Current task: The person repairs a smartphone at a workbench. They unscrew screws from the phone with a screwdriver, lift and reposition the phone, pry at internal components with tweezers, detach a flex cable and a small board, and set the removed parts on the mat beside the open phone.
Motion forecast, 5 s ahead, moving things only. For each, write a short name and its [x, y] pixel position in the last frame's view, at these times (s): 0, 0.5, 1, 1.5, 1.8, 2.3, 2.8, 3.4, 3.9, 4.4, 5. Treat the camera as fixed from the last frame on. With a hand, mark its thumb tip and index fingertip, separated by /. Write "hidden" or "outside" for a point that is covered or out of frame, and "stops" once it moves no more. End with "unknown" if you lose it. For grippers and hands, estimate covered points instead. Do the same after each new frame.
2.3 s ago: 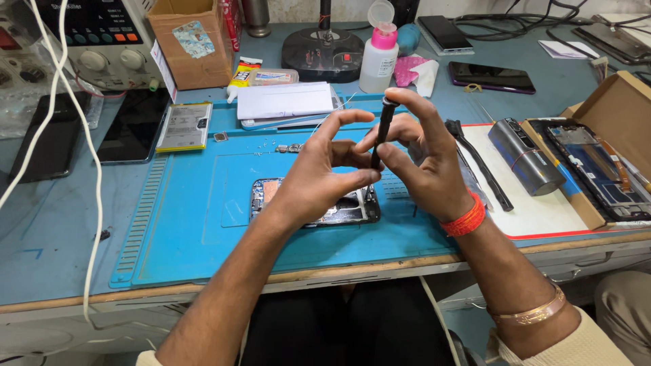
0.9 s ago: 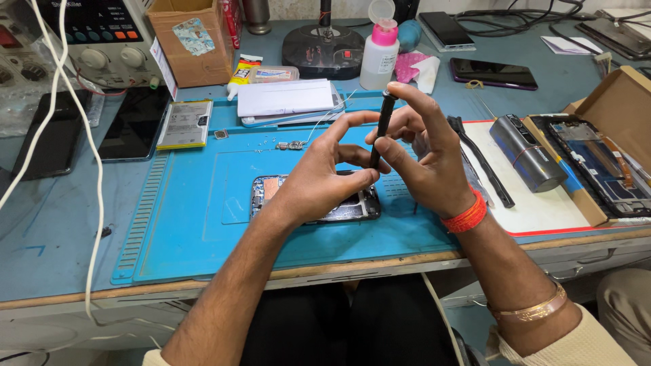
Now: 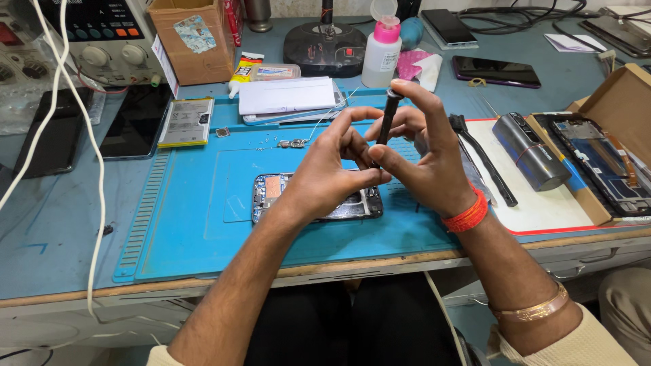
black precision screwdriver: [384, 131] [384, 130] [384, 129] [386, 129] [385, 130] [394, 128] [398, 143] [393, 145] [395, 151] [403, 164] [409, 151]
left hand: [385, 179]/[383, 117] [388, 178]/[382, 123] [386, 178]/[383, 124] [381, 180]/[378, 128] [386, 189]/[380, 129] [366, 200]/[371, 175] [364, 185]/[363, 177] [362, 185]/[364, 176] [360, 174]/[361, 167] [333, 143]/[334, 137] [317, 144]/[324, 141]
right hand: [372, 153]/[398, 88] [379, 147]/[400, 85] [383, 149]/[401, 84] [382, 146]/[403, 81] [374, 147]/[402, 77] [384, 139]/[416, 77] [388, 139]/[414, 93] [385, 143]/[409, 94] [381, 162]/[409, 111] [395, 176]/[421, 128] [403, 159]/[431, 106]

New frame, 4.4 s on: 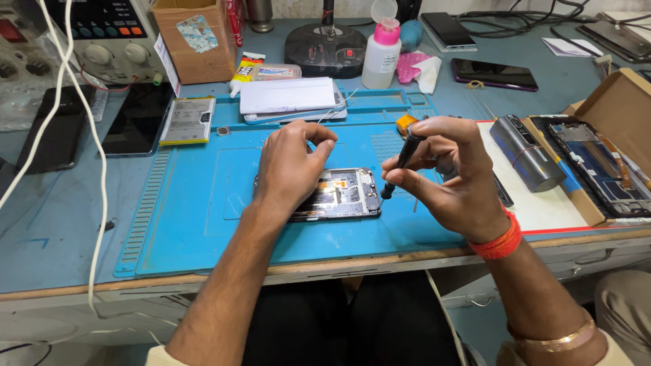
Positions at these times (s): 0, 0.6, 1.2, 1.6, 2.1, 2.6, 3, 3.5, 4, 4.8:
black precision screwdriver: [401, 165] [407, 152] [400, 148] [400, 146] [403, 146] [404, 145] [406, 143] [409, 144] [407, 144] [418, 138]
left hand: [332, 143]/[333, 138] [317, 145]/[323, 142] [381, 185]/[387, 127] [389, 193]/[394, 123] [392, 192]/[399, 126] [393, 193]/[405, 127] [397, 193]/[404, 121] [392, 191]/[401, 127] [396, 194]/[406, 129] [379, 209]/[378, 183]
right hand: [393, 177]/[419, 130] [401, 160]/[429, 108] [398, 163]/[416, 101] [392, 164]/[417, 94] [394, 161]/[422, 101] [401, 158]/[425, 95] [396, 157]/[426, 96] [405, 154]/[428, 90] [399, 162]/[429, 100] [414, 149]/[455, 93]

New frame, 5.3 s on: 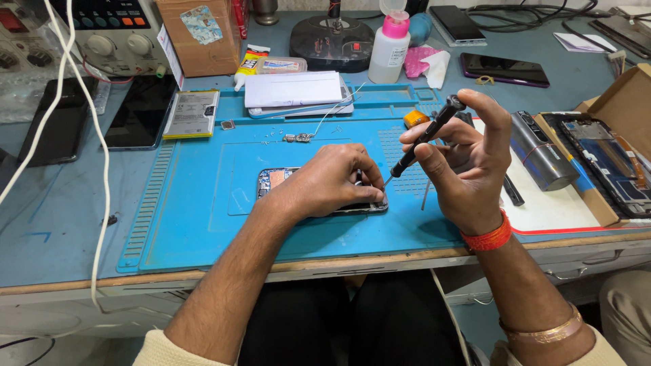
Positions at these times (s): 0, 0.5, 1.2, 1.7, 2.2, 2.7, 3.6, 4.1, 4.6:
opened smartphone: [322, 192] [322, 192] [321, 190] [326, 188] [319, 191] [350, 190] [351, 190] [349, 186] [342, 186]
black precision screwdriver: [422, 141] [442, 126] [439, 126] [440, 127] [430, 130] [453, 120] [432, 128] [438, 124] [455, 111]
left hand: [383, 202]/[381, 189] [382, 202]/[381, 193] [330, 140]/[322, 140] [325, 126]/[323, 123] [290, 236]/[283, 151] [320, 233]/[313, 145] [305, 234]/[292, 155] [303, 230]/[293, 153] [300, 227]/[279, 151]
right hand: [421, 149]/[466, 97] [437, 130]/[493, 83] [433, 132]/[489, 87] [433, 134]/[486, 90] [420, 135]/[472, 93] [445, 122]/[508, 88] [437, 124]/[492, 105] [439, 123]/[491, 101] [450, 112]/[477, 109]

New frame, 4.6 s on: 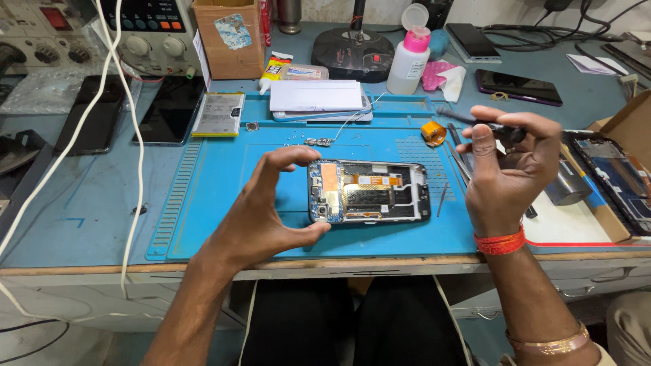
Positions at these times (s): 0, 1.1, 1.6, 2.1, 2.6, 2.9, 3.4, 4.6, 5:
opened smartphone: [368, 192] [335, 160] [341, 160] [347, 162] [355, 158] stops
black precision screwdriver: [486, 125] [465, 150] [477, 144] stops
metal tweezers: [458, 165] hidden hidden hidden hidden hidden hidden [465, 165] [474, 133]
left hand: [325, 231]/[311, 155] [308, 77]/[311, 46] [307, 81]/[364, 78] [332, 125]/[360, 89] [344, 128]/[371, 79] [344, 126]/[366, 74] [343, 125]/[373, 79] [354, 126]/[374, 81] [357, 131]/[376, 82]
right hand: [478, 126]/[505, 124] [458, 153]/[452, 141] [452, 132]/[462, 120] [387, 115]/[381, 77] [375, 133]/[386, 80] [379, 130]/[386, 87] [413, 104]/[415, 80] [467, 172]/[480, 171] [476, 135]/[478, 145]

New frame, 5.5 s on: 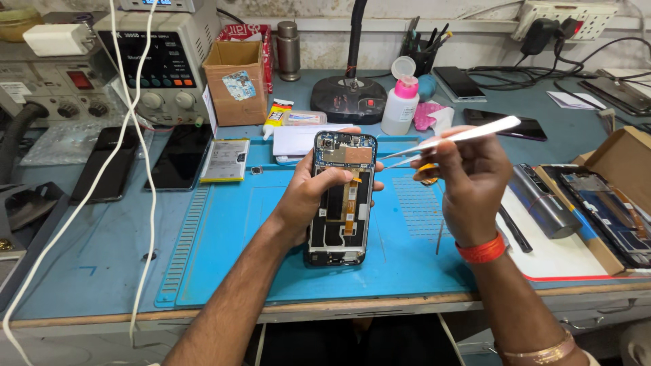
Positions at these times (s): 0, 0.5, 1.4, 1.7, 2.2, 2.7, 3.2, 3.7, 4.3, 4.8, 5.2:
metal tweezers: [453, 139] [454, 158] [446, 168] [444, 171] [423, 186] [419, 185] [431, 182] [425, 188] stops
left hand: [346, 179]/[359, 131] [344, 171]/[363, 131] [303, 139]/[361, 128] [302, 139]/[361, 129] [305, 137]/[350, 125] [290, 135]/[345, 123] [298, 137]/[354, 127] [313, 142]/[358, 128] [296, 137]/[352, 127] [294, 134]/[352, 125] [309, 140]/[357, 131]
right hand: [447, 139]/[445, 134] [443, 157]/[456, 147] [434, 167]/[437, 158] [426, 171]/[431, 161] [399, 184]/[404, 171] [397, 183]/[402, 171] [410, 181]/[414, 168] [401, 182]/[406, 171] [400, 183]/[403, 171] [401, 183]/[407, 170] [398, 182]/[401, 171]

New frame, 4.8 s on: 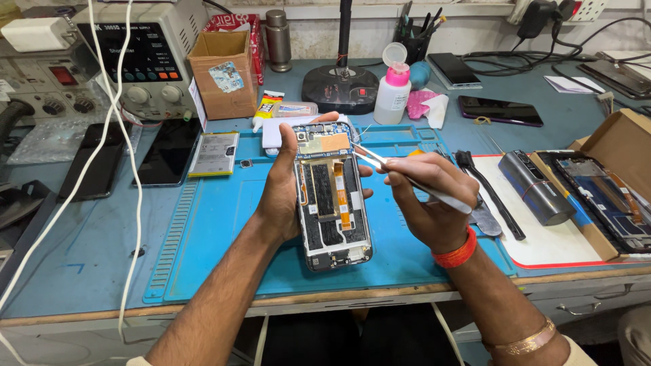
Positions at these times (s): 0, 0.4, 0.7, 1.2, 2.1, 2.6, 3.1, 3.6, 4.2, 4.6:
opened smartphone: [332, 196] [332, 200] [330, 197] [333, 200] [330, 198] [329, 198] [330, 202] [332, 205] [335, 208] [334, 210]
left hand: [276, 127]/[338, 116] [292, 133]/[344, 123] [278, 128]/[337, 119] [287, 133]/[345, 122] [268, 129]/[337, 119] [265, 128]/[334, 118] [274, 126]/[340, 119] [277, 129]/[337, 125] [278, 136]/[335, 130] [276, 146]/[327, 137]
right hand: [388, 174]/[393, 161] [385, 173]/[387, 162] [381, 175]/[381, 159] [388, 171]/[390, 164] [381, 178]/[380, 163] [380, 178]/[379, 163] [396, 169]/[394, 161] [393, 170]/[393, 163] [385, 173]/[389, 165] [379, 179]/[378, 170]

